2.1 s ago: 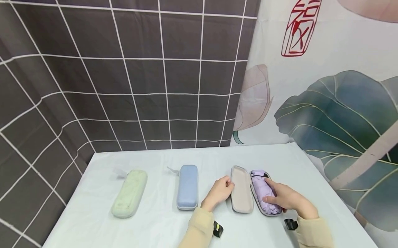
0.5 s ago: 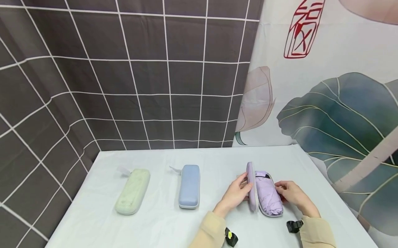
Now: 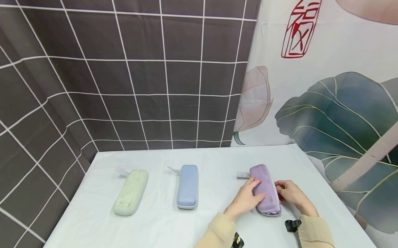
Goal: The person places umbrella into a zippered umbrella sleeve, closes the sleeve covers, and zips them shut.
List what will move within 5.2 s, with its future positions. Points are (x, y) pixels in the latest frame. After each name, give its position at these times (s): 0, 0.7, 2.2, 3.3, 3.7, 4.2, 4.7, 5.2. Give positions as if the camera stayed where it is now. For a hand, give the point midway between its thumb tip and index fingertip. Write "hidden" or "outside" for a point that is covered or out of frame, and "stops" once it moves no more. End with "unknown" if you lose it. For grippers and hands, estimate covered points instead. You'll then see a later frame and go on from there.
purple zippered umbrella case: (265, 190) (266, 192) (266, 192) (260, 191) (255, 189) (255, 189) (254, 187) (252, 186)
left hand: (266, 187) (273, 193) (254, 187) (248, 194) (239, 195) (237, 194) (232, 192) (230, 191)
right hand: (277, 189) (277, 187) (266, 184) (266, 192) (262, 191) (260, 193) (254, 192) (250, 190)

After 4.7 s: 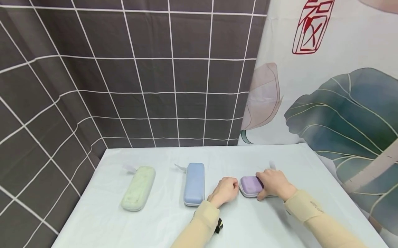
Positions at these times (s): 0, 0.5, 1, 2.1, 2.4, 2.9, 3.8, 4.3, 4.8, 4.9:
purple zippered umbrella case: (261, 187) (260, 186) (259, 185) (256, 186) (252, 185) stops
right hand: (262, 192) (257, 190) (255, 189) (259, 187) (257, 184) (255, 183) (252, 178) (250, 174) (254, 176) (255, 177)

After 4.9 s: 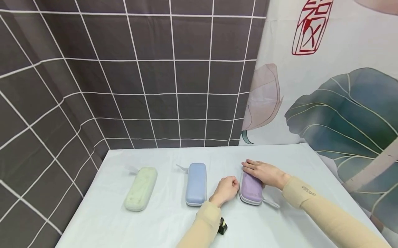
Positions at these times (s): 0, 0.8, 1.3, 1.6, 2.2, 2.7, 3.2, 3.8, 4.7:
left hand: (241, 187) (240, 181) (236, 181) (234, 181) (231, 182) (231, 181) (230, 180) (231, 180) (233, 177)
right hand: (256, 177) (259, 178) (259, 179) (259, 180) (259, 182) (259, 182) (259, 183) (261, 186) (259, 188)

